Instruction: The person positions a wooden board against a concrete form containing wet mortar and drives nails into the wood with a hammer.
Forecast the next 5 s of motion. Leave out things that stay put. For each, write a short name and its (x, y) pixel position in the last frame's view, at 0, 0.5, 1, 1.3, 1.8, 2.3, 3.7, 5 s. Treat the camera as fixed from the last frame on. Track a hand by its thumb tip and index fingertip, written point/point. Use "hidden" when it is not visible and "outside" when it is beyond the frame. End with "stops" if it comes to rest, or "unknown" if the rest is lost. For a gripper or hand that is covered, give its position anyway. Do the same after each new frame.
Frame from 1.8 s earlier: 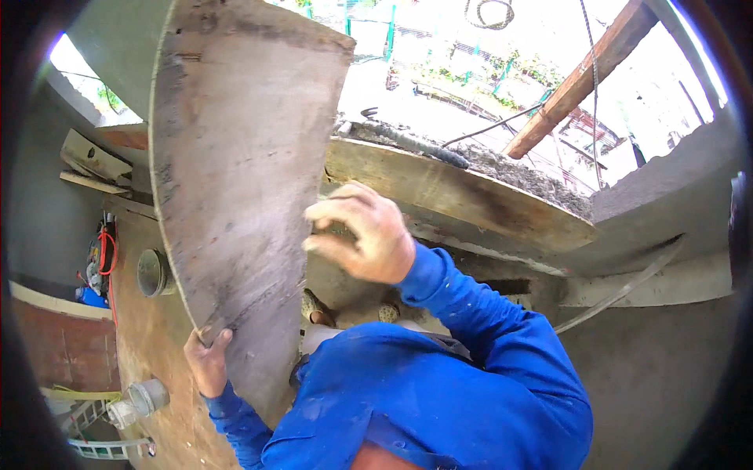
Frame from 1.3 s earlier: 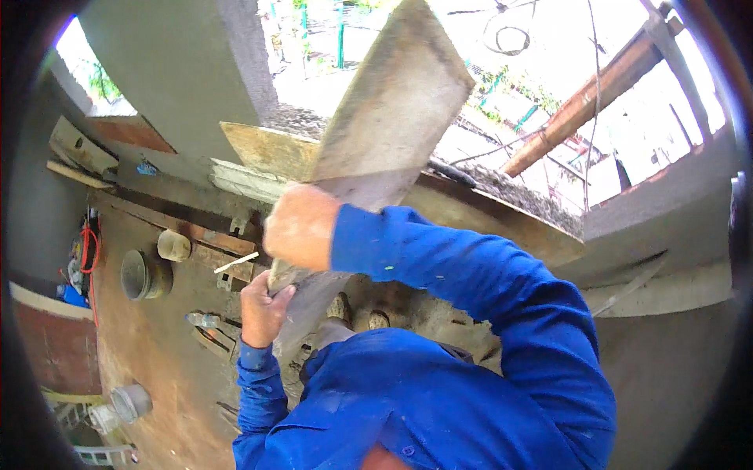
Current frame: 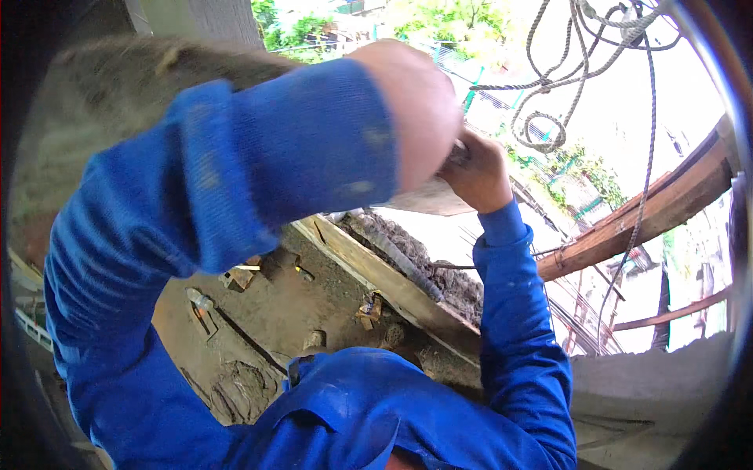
long weathered plywood board: (235, 73) (472, 161) (476, 162) (450, 150) (450, 168) (439, 193) (414, 227) (448, 252)
left hand: (408, 146)/(440, 126) (550, 114)/(548, 106) (542, 129)/(541, 130) (495, 126)/(497, 125) (472, 148)/(474, 148) (435, 148)/(438, 145) (409, 204)/(413, 204) (438, 244)/(440, 237)
right hand: (428, 161)/(440, 144) (506, 192)/(510, 194) (506, 214)/(505, 209) (489, 221)/(495, 218) (529, 289)/(533, 290) (488, 267)/(502, 261) (503, 286)/(503, 283) (495, 282)/(496, 281)

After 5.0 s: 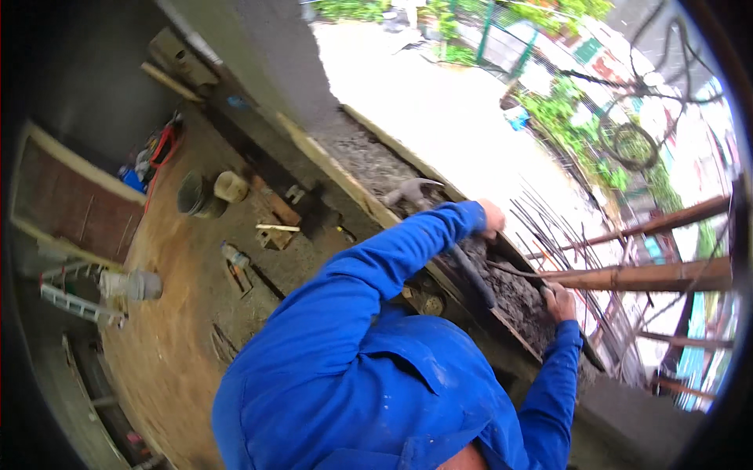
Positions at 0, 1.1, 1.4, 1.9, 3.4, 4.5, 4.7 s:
long weathered plywood board: (500, 244) (499, 250) (479, 236) (484, 229) (496, 241) (495, 229) (497, 233)
left hand: (491, 236)/(493, 228) (454, 207)/(455, 198) (458, 210)/(453, 203) (464, 215)/(464, 206) (478, 227)/(459, 206) (480, 228)/(467, 204) (479, 226)/(465, 202)
right hand: (542, 284)/(543, 281) (529, 270)/(537, 276) (537, 279)/(539, 281) (538, 274)/(542, 277) (543, 280)/(544, 278) (547, 274)/(551, 280) (547, 274)/(552, 281)

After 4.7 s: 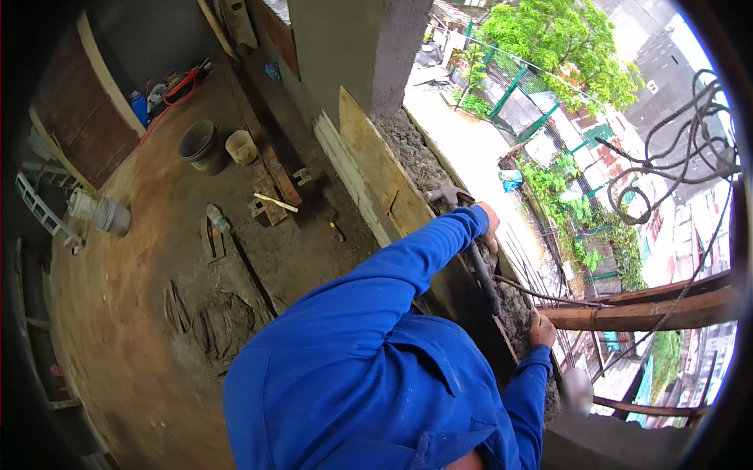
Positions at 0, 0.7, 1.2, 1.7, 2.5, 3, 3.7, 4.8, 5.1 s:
long weathered plywood board: (504, 261) (505, 266) (517, 280) (510, 269) (505, 270) (506, 273) (496, 255) (496, 257) (488, 253)
left hand: (493, 249)/(485, 226) (496, 248)/(482, 222) (495, 244)/(482, 220) (490, 235)/(476, 215) (503, 245)/(506, 237) (494, 235)/(491, 231) (495, 239)/(488, 236) (491, 234)/(484, 232) (488, 233)/(483, 229)
right hand: (537, 308)/(536, 318) (536, 315)/(536, 318) (536, 311)/(538, 315) (538, 307)/(536, 313) (538, 312)/(537, 319) (559, 308)/(556, 310) (426, 178)/(428, 180) (533, 210)/(531, 213) (502, 239)/(499, 242)

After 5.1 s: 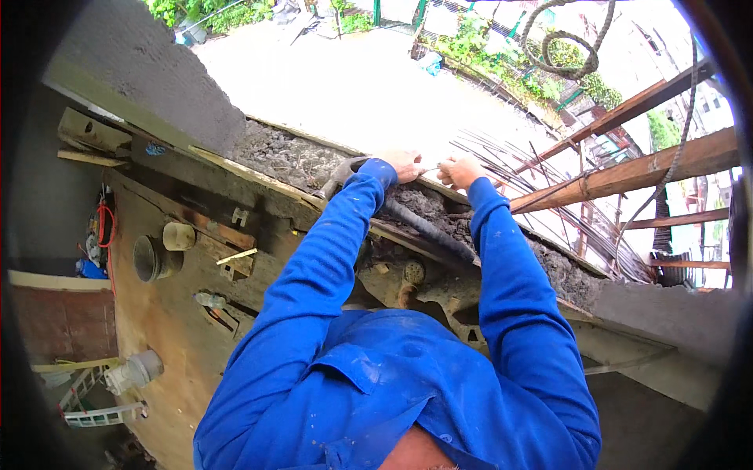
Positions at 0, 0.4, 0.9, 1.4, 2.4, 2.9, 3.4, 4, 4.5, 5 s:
long weathered plywood board: (435, 186) (435, 187) (424, 184) (468, 198) (428, 162) (438, 166) (434, 172) (441, 182) stops
left hand: (422, 168)/(416, 163) (424, 165)/(422, 163) (410, 163)/(409, 161) (390, 140)/(389, 140) (411, 156)/(408, 155) (407, 159)/(412, 154) (407, 154)/(408, 152) (415, 165)/(416, 162) (424, 167)/(424, 161) (414, 163)/(415, 163)
right hand: (440, 164)/(440, 168) (434, 171)/(436, 171) (430, 192)/(442, 187) (427, 187)/(441, 181) (447, 182)/(457, 179) (447, 181)/(455, 178) (444, 180)/(453, 179) (439, 186)/(446, 184) stops

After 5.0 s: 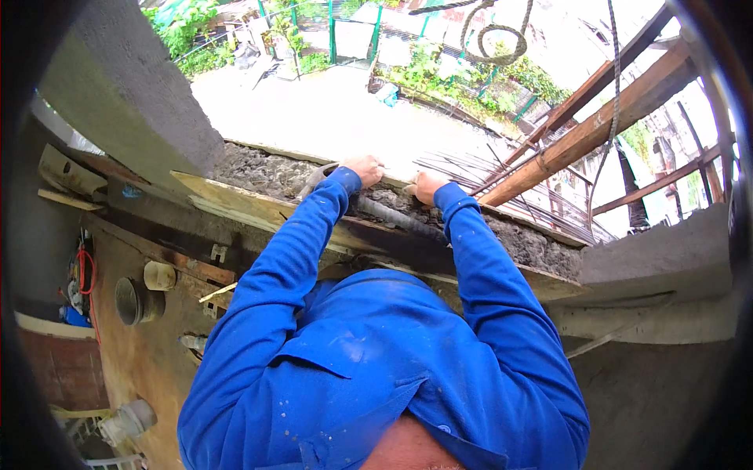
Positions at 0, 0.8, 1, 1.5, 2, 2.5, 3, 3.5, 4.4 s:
long weathered plywood board: (402, 186) (395, 181) (410, 179) (405, 170) (405, 170) (402, 160) (395, 177) (405, 187) (398, 194)
left hand: (375, 168)/(377, 170) (366, 173)/(368, 171) (386, 174)/(386, 170) (383, 165)/(385, 165) (383, 160)/(385, 159) (378, 159)/(378, 155) (382, 154)/(379, 152) (394, 181)/(394, 176) (396, 186)/(395, 184)
right hand: (404, 188)/(413, 186) (405, 183)/(410, 183) (422, 184)/(424, 185) (414, 173)/(420, 172) (414, 178)/(420, 173) (410, 169)/(418, 169) (412, 181)/(415, 180) (411, 189)/(416, 189) (396, 201)/(405, 187)

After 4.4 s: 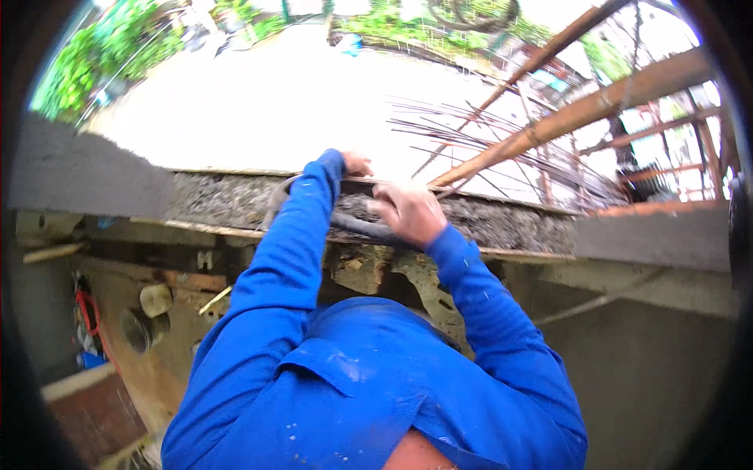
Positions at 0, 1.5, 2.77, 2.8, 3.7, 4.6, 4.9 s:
long weathered plywood board: (374, 181) (366, 186) (368, 189) (366, 190) (362, 189) (360, 190) (357, 193)
claw hammer: (344, 222) (430, 118) (411, 142) (409, 142) (410, 133) (406, 102) (401, 139)
left hand: (371, 174)/(369, 169) (365, 178)/(364, 179) (365, 181)/(361, 175) (364, 182)/(360, 176) (352, 162)/(349, 166) (355, 165)/(351, 168) (344, 169)/(342, 169)
right hand: (372, 209)/(380, 190) (461, 162)/(460, 142) (435, 137)/(428, 127) (435, 142)/(426, 132) (432, 137)/(418, 125) (433, 112)/(417, 98) (432, 139)/(412, 129)

